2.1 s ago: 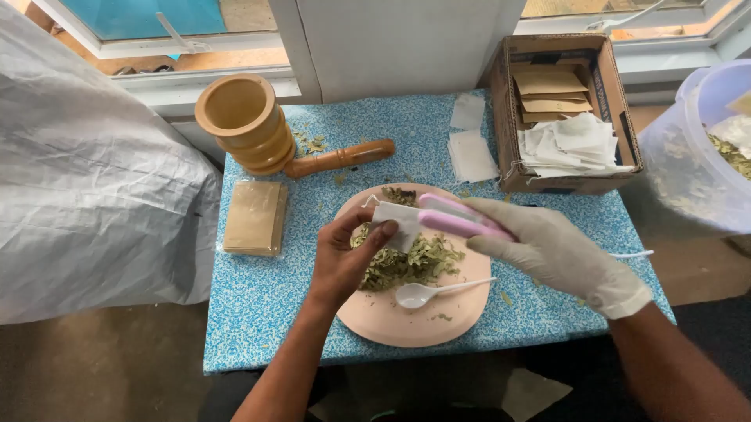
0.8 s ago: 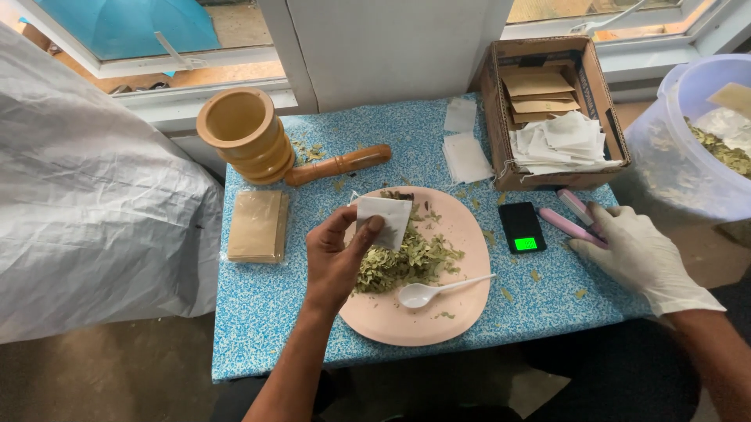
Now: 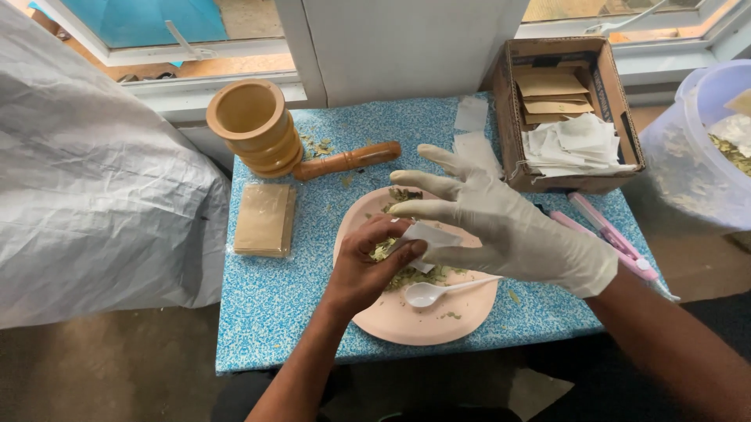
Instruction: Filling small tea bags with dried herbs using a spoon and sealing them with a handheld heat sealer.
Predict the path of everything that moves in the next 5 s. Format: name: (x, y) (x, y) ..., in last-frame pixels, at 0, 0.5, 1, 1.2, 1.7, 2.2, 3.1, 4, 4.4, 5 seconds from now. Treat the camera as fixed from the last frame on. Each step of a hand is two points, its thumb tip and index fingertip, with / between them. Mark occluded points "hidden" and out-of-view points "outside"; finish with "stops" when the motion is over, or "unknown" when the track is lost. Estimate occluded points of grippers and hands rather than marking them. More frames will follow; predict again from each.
small white tea bag: (427, 243) (424, 237) (464, 198) (533, 127) (545, 144) hidden hidden hidden hidden hidden
small white tea bag: (475, 150) (475, 150) (475, 150) (475, 150) (475, 150) (475, 150) (471, 150) (423, 240) (424, 227) (416, 225)
left hand: (420, 247)/(422, 239) (421, 240)/(416, 233) (413, 225)/(408, 205) (386, 211)/(385, 198) (368, 204)/(372, 194) (361, 199)/(366, 188) (379, 210)/(386, 199) (423, 248)/(412, 217) (411, 230)/(412, 214) (407, 225)/(414, 220)
right hand: (419, 254)/(395, 212) (419, 238)/(406, 224) (479, 192)/(464, 184) (554, 115)/(549, 107) (540, 157)/(556, 162) (486, 168)/(495, 158) (496, 144)/(498, 147) (422, 231)/(426, 242) (434, 208)/(431, 206) (428, 234)/(428, 223)

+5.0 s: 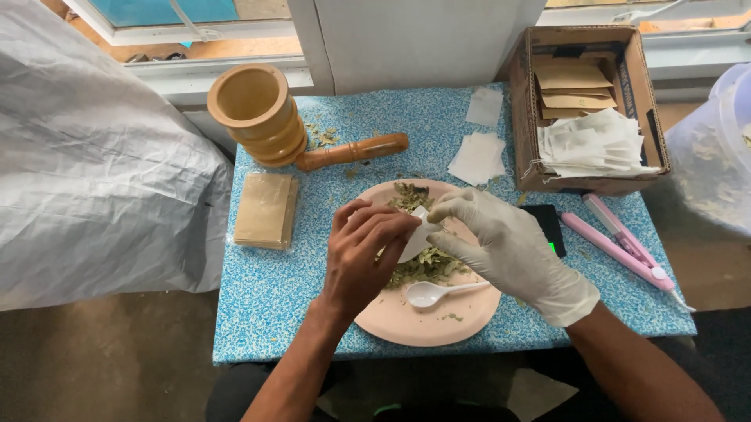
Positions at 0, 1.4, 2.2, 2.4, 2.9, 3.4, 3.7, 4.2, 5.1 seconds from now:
small white tea bag: (418, 234) (415, 220) (385, 212) (381, 212) (380, 214) (378, 219) (377, 221) (385, 221) (392, 237)
white plastic spoon: (444, 291) (444, 291) (444, 291) (444, 291) (444, 291) (444, 291) (444, 291) (440, 289) (455, 251)
left hand: (411, 225)/(419, 222) (415, 239)/(411, 196) (383, 221)/(382, 179) (382, 221)/(380, 181) (382, 222)/(380, 185) (384, 230)/(380, 193) (384, 232)/(379, 195) (384, 230)/(381, 198) (392, 250)/(392, 210)
right hand: (433, 237)/(433, 224) (428, 235)/(421, 207) (443, 269)/(458, 254) (442, 265)/(458, 256) (450, 244)/(460, 240) (428, 198)/(437, 188) (441, 206)/(443, 211) (457, 287)/(461, 283) (459, 253)/(471, 248)

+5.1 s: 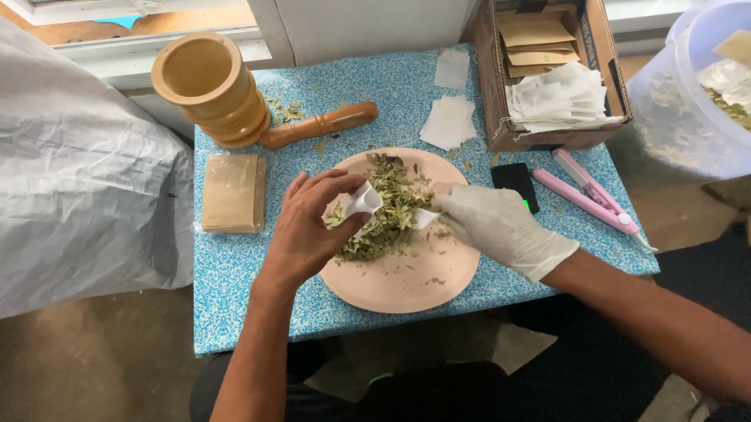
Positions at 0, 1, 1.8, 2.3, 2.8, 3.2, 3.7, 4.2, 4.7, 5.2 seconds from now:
small white tea bag: (364, 202) (384, 215) (389, 213) (389, 214) (387, 214) (388, 212) (371, 199) (369, 199) (377, 207) (385, 206)
white plastic spoon: (432, 217) (453, 189) (438, 198) (438, 188) (426, 189) (429, 182) (463, 176) (425, 203) (445, 172) (431, 178)
left hand: (368, 220)/(364, 179) (388, 233)/(391, 186) (399, 231)/(396, 182) (399, 228)/(396, 186) (401, 226)/(391, 189) (401, 224)/(388, 192) (383, 217)/(375, 170) (385, 215)/(372, 169) (393, 224)/(383, 174) (399, 222)/(388, 169)
right hand: (435, 219)/(447, 213) (469, 190)/(466, 186) (456, 189)/(464, 197) (479, 176)/(466, 179) (491, 173)/(429, 162) (457, 164)/(418, 147) (478, 167)/(489, 170) (433, 201)/(438, 192) (457, 174)/(454, 166) (450, 178)/(448, 174)

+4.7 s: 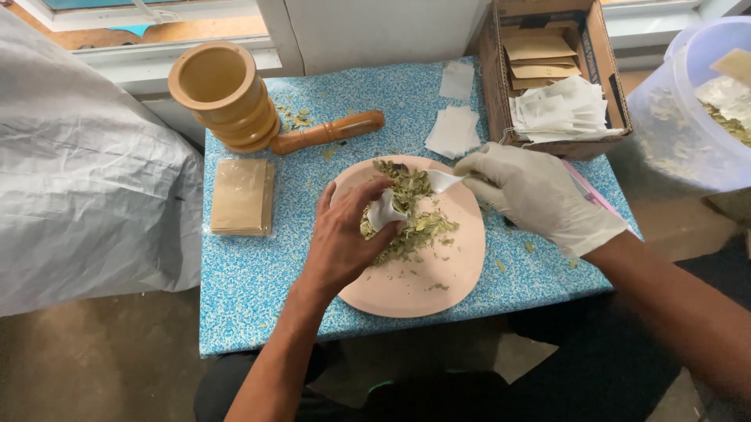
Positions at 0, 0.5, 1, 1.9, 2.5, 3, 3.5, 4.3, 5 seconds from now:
small white tea bag: (385, 212) (392, 211) (394, 213) (393, 209) (395, 209) (397, 207) (400, 205) (361, 179) (406, 184)
white plastic spoon: (452, 179) (439, 185) (434, 186) (447, 154) (452, 156) (435, 161) (430, 169) (429, 256) (435, 256)
left hand: (400, 229)/(391, 180) (406, 227)/(396, 175) (407, 224)/(397, 175) (407, 225)/(401, 176) (408, 223)/(400, 172) (411, 224)/(401, 173) (411, 223)/(402, 174) (375, 199)/(352, 150) (398, 204)/(382, 157)
right hand: (463, 182)/(460, 174) (457, 185)/(455, 181) (458, 182)/(452, 180) (422, 167)/(425, 142) (432, 172)/(436, 154) (419, 178)/(420, 155) (424, 189)/(425, 160) (449, 258)/(451, 252) (426, 183)/(419, 176)

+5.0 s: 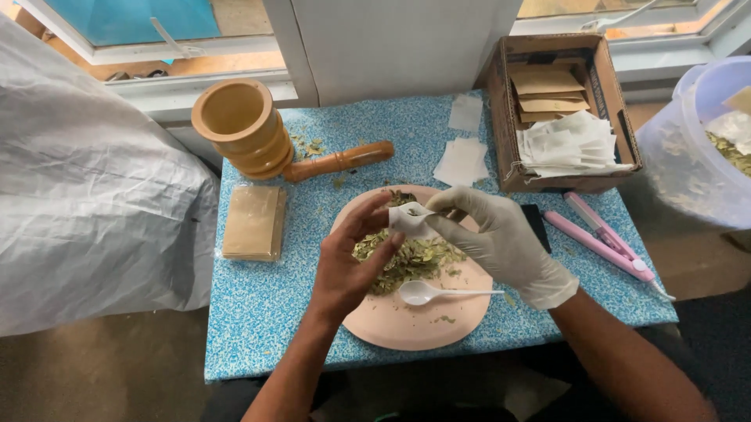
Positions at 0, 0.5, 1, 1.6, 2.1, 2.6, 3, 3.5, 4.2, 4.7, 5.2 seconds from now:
small white tea bag: (410, 220) (414, 224) (395, 223) (407, 230) (415, 231) (400, 216) (407, 227) (402, 222) (429, 267) (542, 214) (530, 219)
left hand: (402, 240)/(387, 193) (403, 245)/(395, 215) (409, 242)/(390, 239) (417, 253)/(398, 238) (408, 245)/(405, 228) (401, 236)/(401, 224) (410, 240)/(403, 217) (390, 229)/(391, 216) (423, 262)/(428, 242) (357, 216)/(350, 187) (352, 214)/(342, 185)
right hand: (430, 220)/(422, 213) (431, 215)/(431, 206) (429, 216)/(433, 203) (406, 235)/(408, 224) (438, 215)/(422, 187) (407, 238)/(416, 198) (419, 226)/(413, 212) (427, 222)/(429, 183) (429, 254)/(428, 239) (561, 205)/(565, 195) (575, 199)/(579, 189)

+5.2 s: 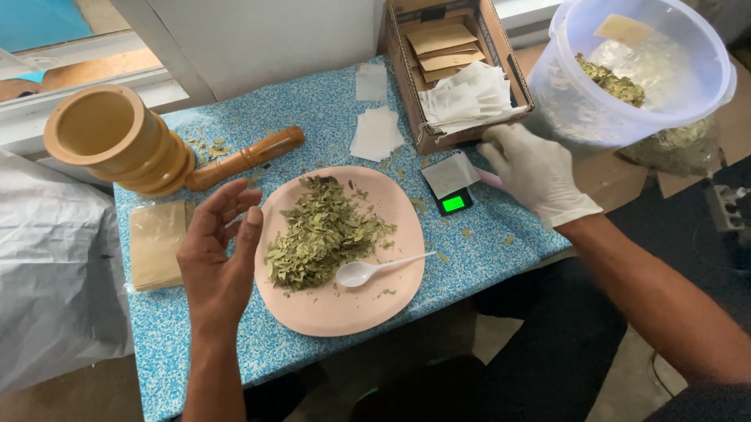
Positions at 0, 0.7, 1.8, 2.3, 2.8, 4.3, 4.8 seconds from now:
pink handheld heat sealer: (495, 181) (524, 179) (514, 184) (514, 184) (510, 165) (466, 161) (466, 161)
small white tea bag: (449, 175) (449, 175) (449, 175) (449, 175) (449, 175) (372, 253) (394, 229)
left hand: (255, 212)/(238, 182) (242, 213)/(225, 182) (283, 251)/(283, 209) (261, 246)/(294, 216) (274, 241)/(277, 194) (336, 255)/(332, 238) (345, 266)/(339, 260)
right hand: (483, 148)/(486, 138) (513, 186)/(538, 185) (431, 81)/(417, 67) (550, 63)/(535, 53) (487, 169)/(514, 190) (365, 244)/(366, 246) (390, 215)/(392, 223)

